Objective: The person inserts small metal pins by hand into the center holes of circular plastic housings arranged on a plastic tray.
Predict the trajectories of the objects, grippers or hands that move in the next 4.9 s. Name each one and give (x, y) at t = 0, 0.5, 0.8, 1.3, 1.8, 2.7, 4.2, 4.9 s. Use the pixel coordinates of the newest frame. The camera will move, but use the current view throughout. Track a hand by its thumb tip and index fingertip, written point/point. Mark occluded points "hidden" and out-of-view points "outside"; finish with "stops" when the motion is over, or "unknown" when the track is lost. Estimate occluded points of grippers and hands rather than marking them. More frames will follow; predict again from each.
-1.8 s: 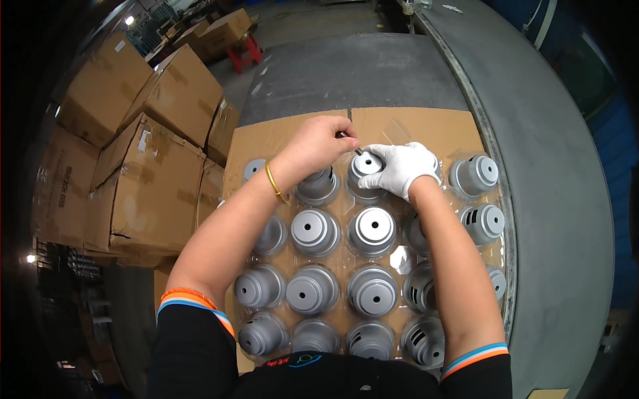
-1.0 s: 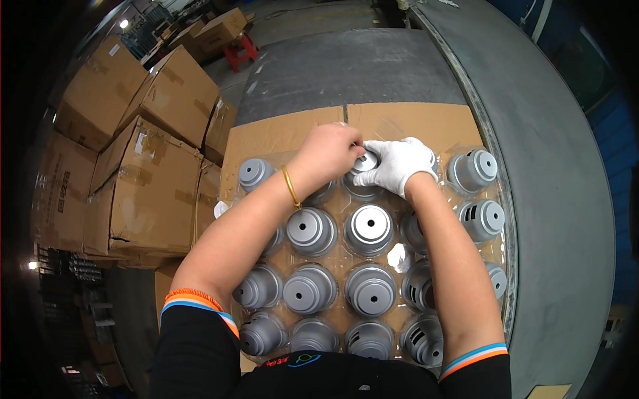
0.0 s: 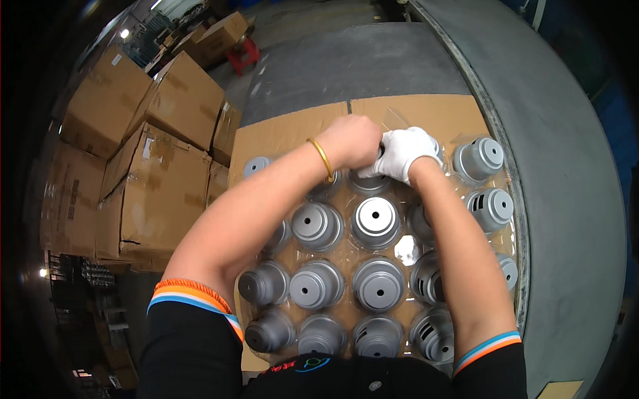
thin metal pin tool: hidden hidden (307, 121) (265, 161) (272, 170) (358, 141) (374, 142) (341, 171)
left hand: (366, 151)/(364, 150) (366, 121)/(358, 121) (308, 104)/(290, 112) (260, 150)/(248, 163) (267, 160)/(260, 170) (356, 143)/(356, 136) (374, 146)/(368, 143) (344, 173)/(346, 162)
right hand: (364, 176)/(381, 154) (361, 179)/(378, 151) (360, 173)/(376, 144) (381, 134)/(385, 130) (401, 132)/(396, 122) (372, 171)/(377, 135) (365, 167)/(374, 151) (383, 169)/(376, 140)

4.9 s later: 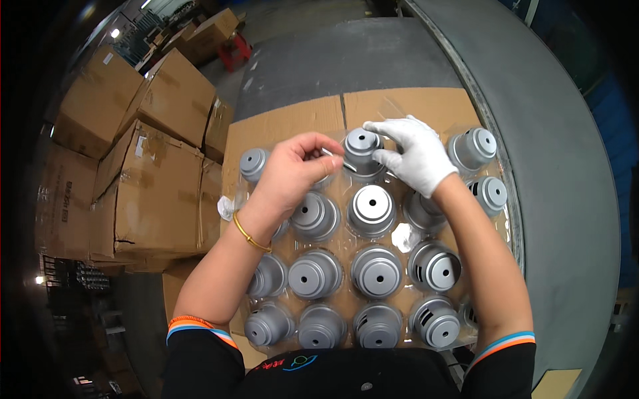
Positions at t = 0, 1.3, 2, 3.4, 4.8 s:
thin metal pin tool: (338, 161) hidden hidden hidden (359, 197)
left hand: (341, 162)/(342, 151) (372, 206)/(366, 201) (383, 206)/(373, 200) (376, 202)/(363, 198) (358, 201)/(356, 191)
right hand: (378, 159)/(370, 130) (373, 222)/(374, 199) (375, 217)/(376, 197) (374, 218)/(374, 194) (370, 221)/(370, 189)

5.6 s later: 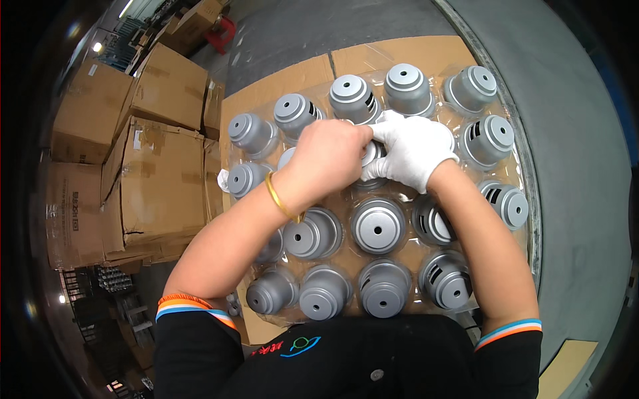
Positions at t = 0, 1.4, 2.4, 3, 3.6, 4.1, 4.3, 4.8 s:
thin metal pin tool: hidden hidden (362, 227) hidden hidden hidden hidden (347, 220)
left hand: (362, 148)/(360, 143) (359, 148)/(356, 145) (361, 234)/(362, 221) (371, 233)/(366, 233) (368, 232)/(369, 231) (368, 228)/(368, 230) (373, 227)/(372, 229) (343, 223)/(348, 210)
right hand: (368, 165)/(369, 142) (370, 165)/(368, 140) (378, 238)/(379, 212) (379, 235)/(385, 224) (378, 236)/(386, 223) (379, 237)/(382, 221) (378, 234)/(382, 219) (376, 234)/(374, 209)

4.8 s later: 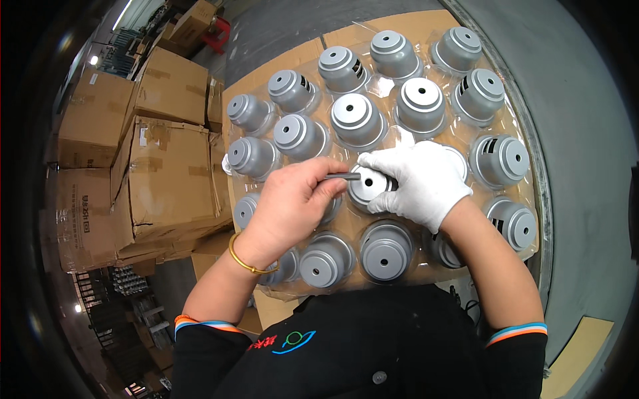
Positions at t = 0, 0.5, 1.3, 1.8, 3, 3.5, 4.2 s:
thin metal pin tool: (341, 177) hidden hidden hidden hidden hidden (312, 191)
left hand: (337, 180)/(342, 168) (357, 193)/(349, 191) (368, 187)/(357, 185) (368, 186)/(361, 181) (370, 181)/(367, 178) (349, 137)/(323, 150) (307, 193)/(319, 185)
right hand: (373, 192)/(369, 167) (371, 188)/(377, 175) (375, 198)/(377, 178) (378, 195)/(377, 180) (379, 189)/(380, 175) (381, 200)/(380, 165) (393, 194)/(395, 181)

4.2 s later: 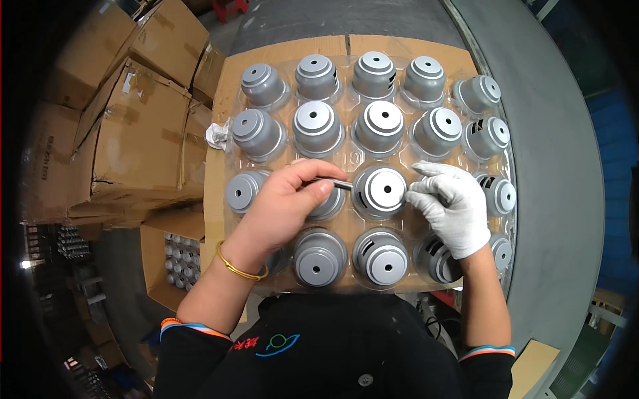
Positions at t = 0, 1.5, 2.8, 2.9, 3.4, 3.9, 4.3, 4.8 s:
thin metal pin tool: (335, 184) hidden hidden hidden hidden (376, 178) (386, 180) (400, 184)
left hand: (331, 184)/(342, 179) (388, 184)/(384, 183) (387, 186)/(382, 180) (385, 188)/(381, 183) (381, 191)/(376, 185) (369, 181)/(370, 171) (378, 193)/(386, 191) (384, 181)/(381, 177)
right hand: (407, 204)/(411, 192) (389, 198)/(395, 185) (381, 203)/(389, 180) (383, 199)/(390, 180) (386, 203)/(390, 184) (381, 201)/(383, 166) (388, 195)/(392, 181) (388, 195)/(388, 175)

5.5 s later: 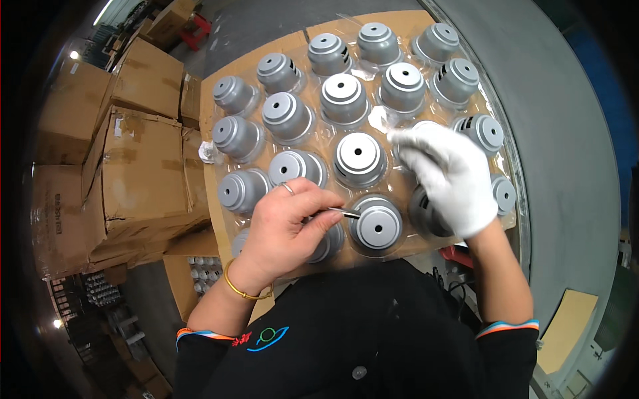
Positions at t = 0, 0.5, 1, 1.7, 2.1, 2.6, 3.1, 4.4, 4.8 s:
thin metal pin tool: (341, 211) hidden hidden hidden hidden hidden hidden (366, 224) hidden
left hand: (336, 216)/(336, 204) (369, 236)/(376, 228) (369, 253)/(378, 239) (372, 242)/(374, 236) (371, 242)/(372, 234) (373, 237)/(374, 237) (384, 233)/(378, 232) (363, 231)/(364, 219) (389, 246)/(391, 236)
right hand: (406, 154)/(395, 139) (383, 246)/(388, 203) (388, 234)/(386, 204) (389, 235)/(387, 204) (388, 230)/(387, 206) (388, 231)/(388, 209) (390, 238)/(386, 205) (382, 244)/(384, 202) (395, 231)/(387, 203)

